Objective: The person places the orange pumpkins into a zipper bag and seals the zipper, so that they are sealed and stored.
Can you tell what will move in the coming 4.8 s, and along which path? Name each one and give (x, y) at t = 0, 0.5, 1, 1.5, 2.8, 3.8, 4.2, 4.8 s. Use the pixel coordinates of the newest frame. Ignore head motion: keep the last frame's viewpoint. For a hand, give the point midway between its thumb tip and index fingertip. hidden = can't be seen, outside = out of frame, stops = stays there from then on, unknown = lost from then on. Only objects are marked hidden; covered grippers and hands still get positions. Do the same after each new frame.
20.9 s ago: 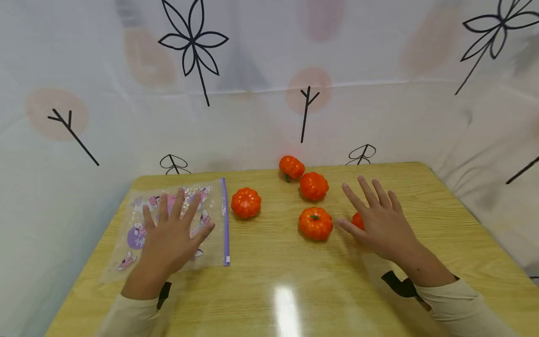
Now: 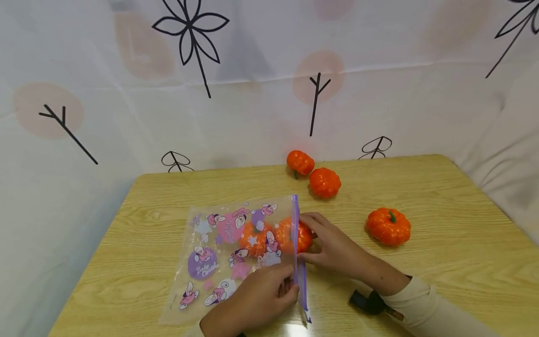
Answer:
small orange pumpkin: (294, 236) (291, 236) (289, 238) (289, 240) (284, 238) (271, 237) (266, 237) (264, 234)
right hand: (303, 237) (301, 236) (299, 240) (300, 242) (306, 244) (303, 248) (299, 251) (308, 244)

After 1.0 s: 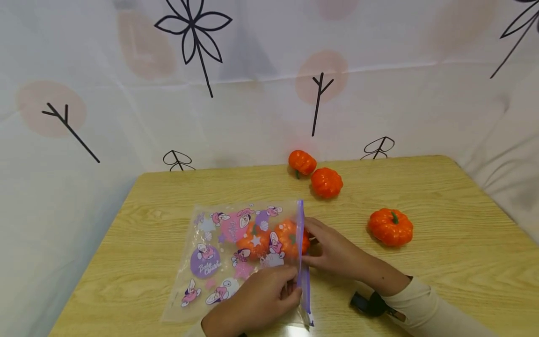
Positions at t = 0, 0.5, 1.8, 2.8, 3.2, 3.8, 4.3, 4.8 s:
small orange pumpkin: (291, 239) (292, 240) (286, 239) (273, 237) (268, 237) stops
right hand: (301, 241) (302, 242) (308, 244) (305, 249) (301, 251) (310, 244) (320, 212) (320, 197)

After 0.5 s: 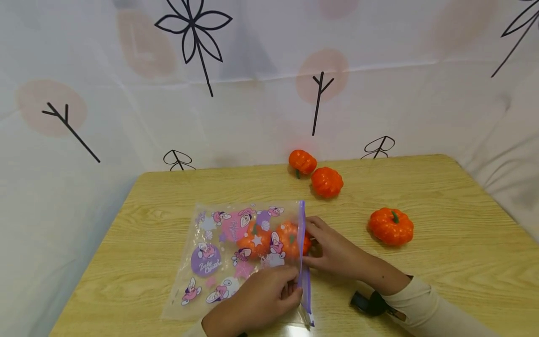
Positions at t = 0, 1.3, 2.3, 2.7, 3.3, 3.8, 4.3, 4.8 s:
small orange pumpkin: (292, 240) (287, 238) (274, 237) (269, 236) stops
right hand: (302, 242) (309, 243) (306, 248) (301, 251) (310, 244) (320, 212) (321, 196) (323, 190)

